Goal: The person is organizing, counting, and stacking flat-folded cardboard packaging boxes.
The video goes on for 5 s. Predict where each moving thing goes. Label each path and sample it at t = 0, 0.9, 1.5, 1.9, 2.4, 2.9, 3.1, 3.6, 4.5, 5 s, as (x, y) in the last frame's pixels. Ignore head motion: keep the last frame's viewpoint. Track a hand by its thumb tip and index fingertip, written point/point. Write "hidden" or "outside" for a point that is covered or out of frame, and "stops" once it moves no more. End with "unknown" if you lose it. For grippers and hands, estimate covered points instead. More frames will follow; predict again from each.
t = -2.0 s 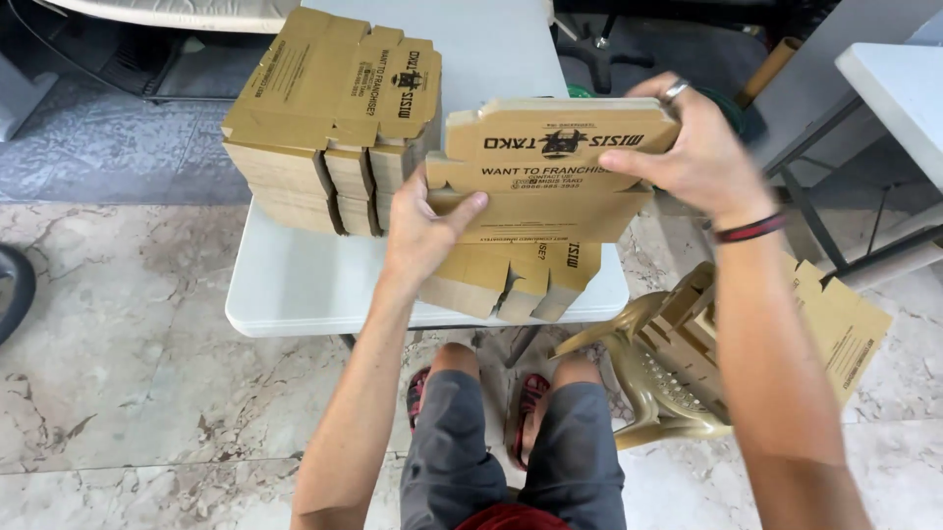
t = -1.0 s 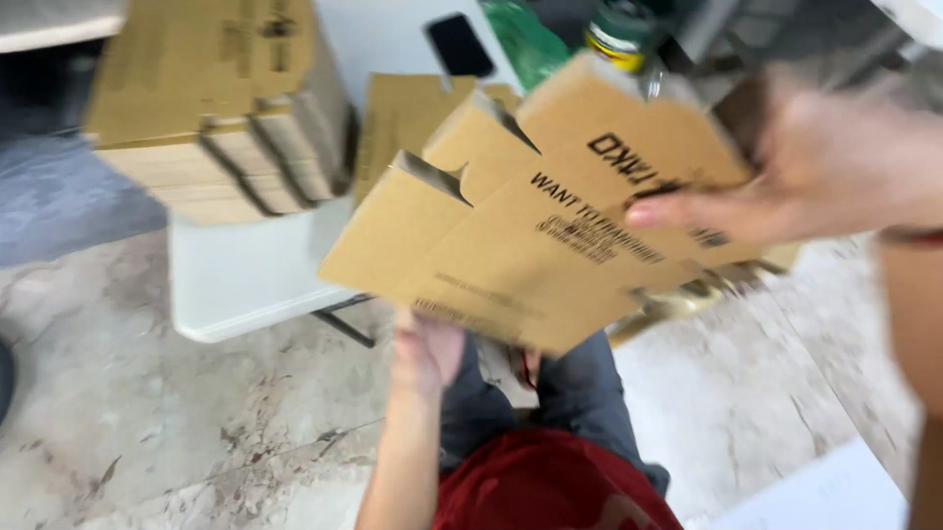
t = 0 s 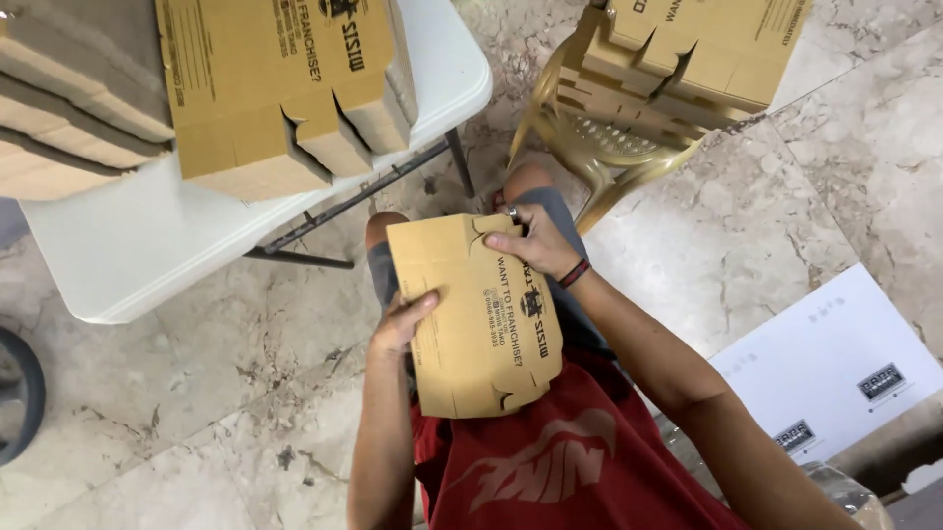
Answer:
bundle of flat brown printed cardboard boxes: (474, 314) (487, 333) (479, 346) (468, 335) (462, 320) (452, 334) (447, 328) (449, 337) (458, 331) (449, 334)
left hand: (438, 295)/(432, 274) (358, 258)/(363, 226) (389, 242)/(416, 291) (383, 238)/(402, 286) (407, 292)/(425, 232) (395, 249)/(407, 282) (375, 241)/(399, 261) (378, 230)/(399, 275) (387, 242)/(392, 274) (360, 255)/(390, 273)
right hand: (478, 248)/(489, 245) (479, 270)/(507, 255) (426, 325)/(472, 285) (421, 318)/(466, 284) (418, 281)/(464, 274) (407, 294)/(437, 267) (407, 284)/(442, 264) (386, 297)/(439, 283) (413, 288)/(448, 269) (397, 307)/(437, 289)

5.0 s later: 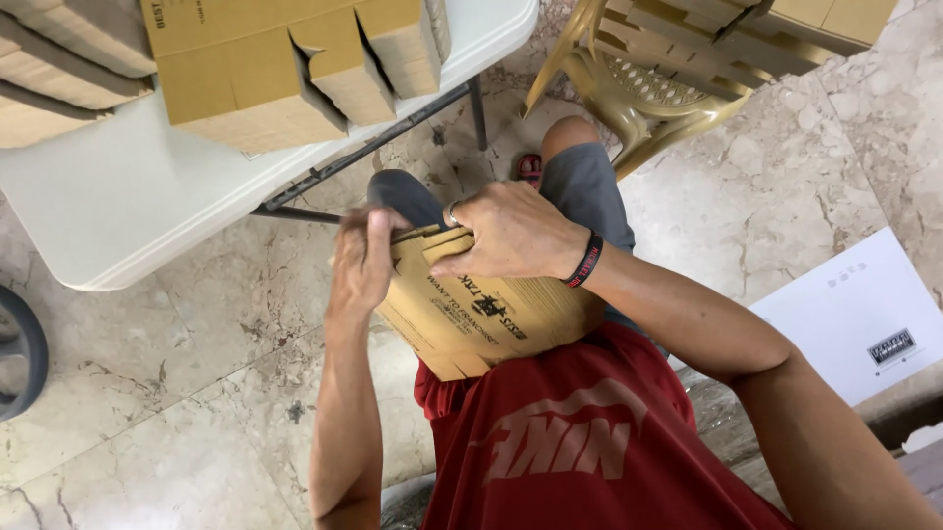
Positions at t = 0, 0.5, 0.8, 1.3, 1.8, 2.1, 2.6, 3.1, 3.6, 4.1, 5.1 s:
bundle of flat brown printed cardboard boxes: (483, 302) (490, 307) (492, 316) (481, 329) (481, 334) (485, 323) (473, 310) (462, 319) stops
left hand: (381, 212)/(412, 232) (375, 223)/(397, 272) (367, 227)/(393, 278) (341, 259)/(380, 306) (337, 279)/(378, 320) (337, 276)/(379, 317) (335, 258)/(372, 301) (322, 268)/(365, 306) stops
right hand: (428, 274)/(473, 253) (456, 293)/(468, 231) (594, 285)/(532, 253) (547, 344)/(522, 322) (552, 345)/(522, 329) (537, 300)/(498, 263) (525, 316)/(494, 282) (507, 315)/(481, 288) (504, 313)/(476, 289) (492, 347)/(457, 299) (496, 322)/(457, 303)

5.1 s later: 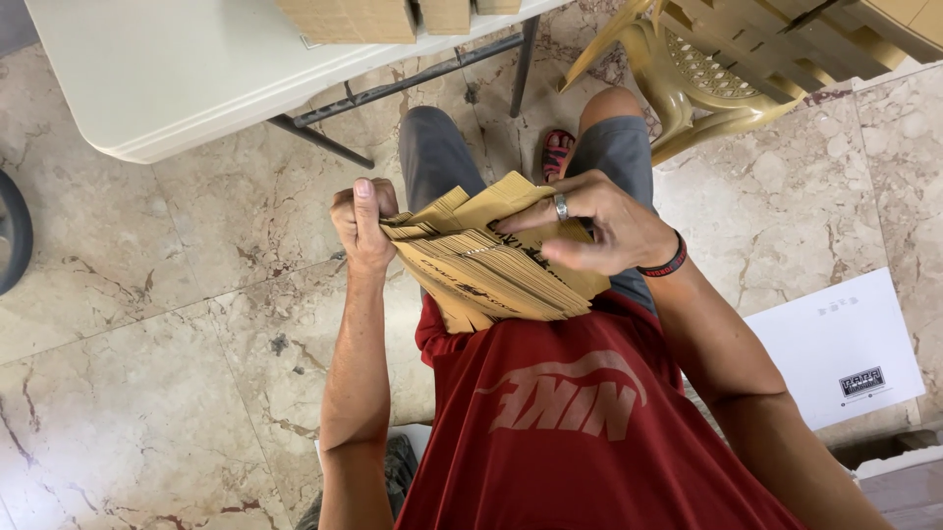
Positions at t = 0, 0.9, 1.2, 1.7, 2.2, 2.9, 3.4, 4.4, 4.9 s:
bundle of flat brown printed cardboard boxes: (491, 258) (493, 258) (490, 256) (493, 257) (486, 256) (487, 252) (481, 256) (480, 255) (484, 235)
left hand: (361, 183)/(392, 232) (359, 187)/(391, 235) (361, 186)/(394, 235) (361, 189)/(392, 236) (366, 190)/(394, 238) (370, 190)/(385, 235) (374, 188)/(386, 234) (372, 204)/(390, 246) (394, 179)/(406, 211)
right hand: (537, 255)/(502, 229) (532, 255)/(502, 218) (530, 269)/(496, 233) (522, 277)/(498, 232) (517, 224)/(489, 213) (516, 278)/(491, 216) (520, 258)/(477, 220) (516, 299)/(482, 234) (508, 238)/(499, 234)

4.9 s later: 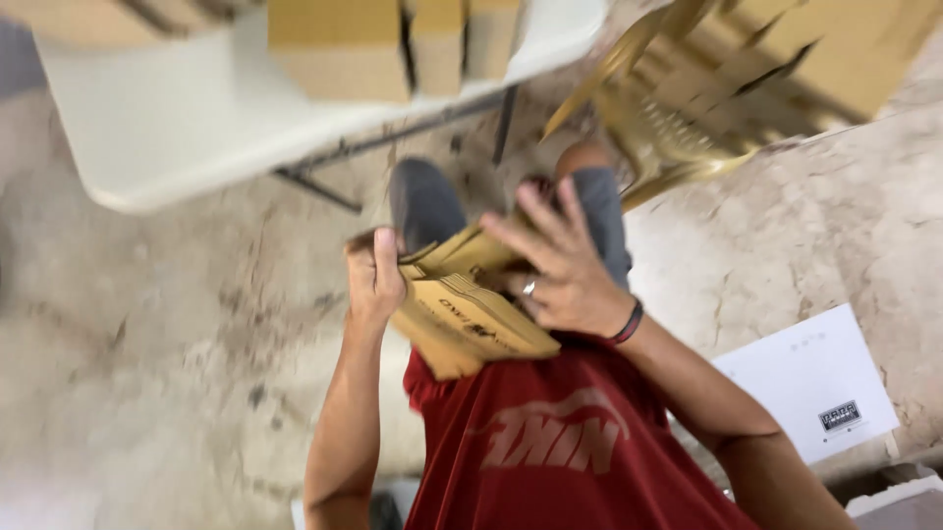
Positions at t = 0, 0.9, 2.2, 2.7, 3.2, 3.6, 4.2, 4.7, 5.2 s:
bundle of flat brown printed cardboard boxes: (471, 280) (463, 37) outside outside outside outside outside outside outside
left hand: (386, 229)/(397, 259) (461, 241)/(468, 191) outside (263, 27)/(189, 3) outside outside outside outside (709, 43)/outside
right hand: (495, 283)/(486, 279) (630, 41)/(605, 27) unknown

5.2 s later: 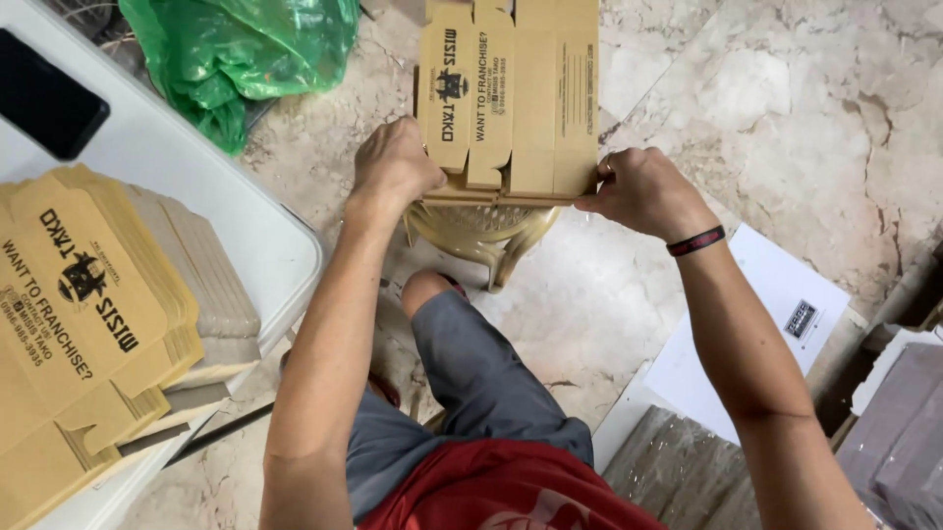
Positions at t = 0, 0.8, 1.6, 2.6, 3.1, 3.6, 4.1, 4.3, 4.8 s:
bundle of flat brown printed cardboard boxes: (508, 100) (509, 92) (496, 123) stops
bundle of flat brown printed cardboard boxes: (74, 331) (74, 331) (74, 331) (29, 333) outside outside outside outside outside
left hand: (433, 191)/(413, 146) (437, 185)/(420, 155) (424, 309)/(388, 253) outside outside outside outside outside outside
right hand: (576, 211)/(601, 184) (574, 201)/(598, 180) (568, 227)/(588, 193) (107, 298)/(141, 251) outside outside outside outside outside

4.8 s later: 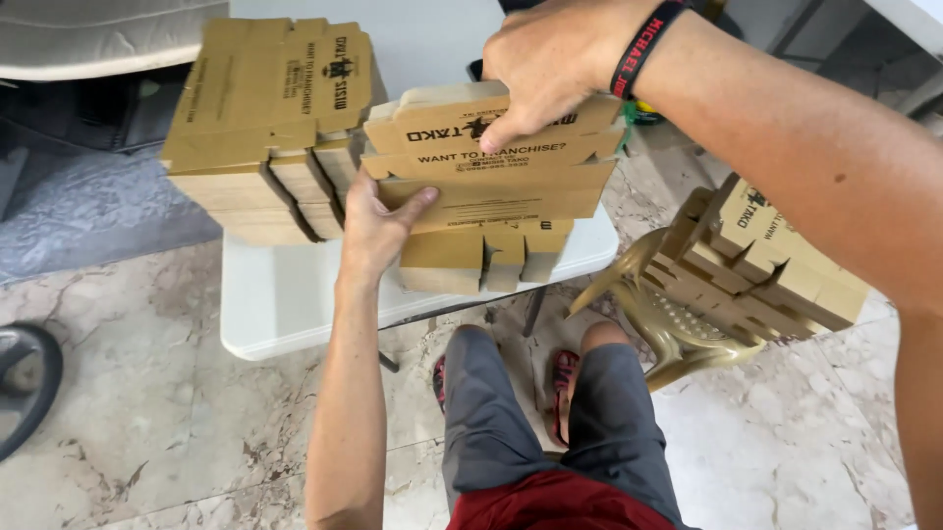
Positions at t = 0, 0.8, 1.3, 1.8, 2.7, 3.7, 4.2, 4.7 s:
bundle of flat brown printed cardboard boxes: (494, 159) (577, 417) (541, 445) (524, 451) (537, 461) (539, 460) (540, 455) (535, 451)
left hand: (436, 187)/(410, 154) (541, 400)/(518, 450) (503, 403)/(496, 377) (469, 437)/(460, 397) (455, 363)/(462, 403) (433, 379)/(442, 427) stops
right hand: (480, 148)/(526, 101) (615, 408)/(658, 395) (549, 374)/(571, 385) (524, 407)/(557, 394) (492, 431)/(523, 413) (602, 477)/(578, 456) (597, 444)/(573, 408) (594, 472)/(570, 428)

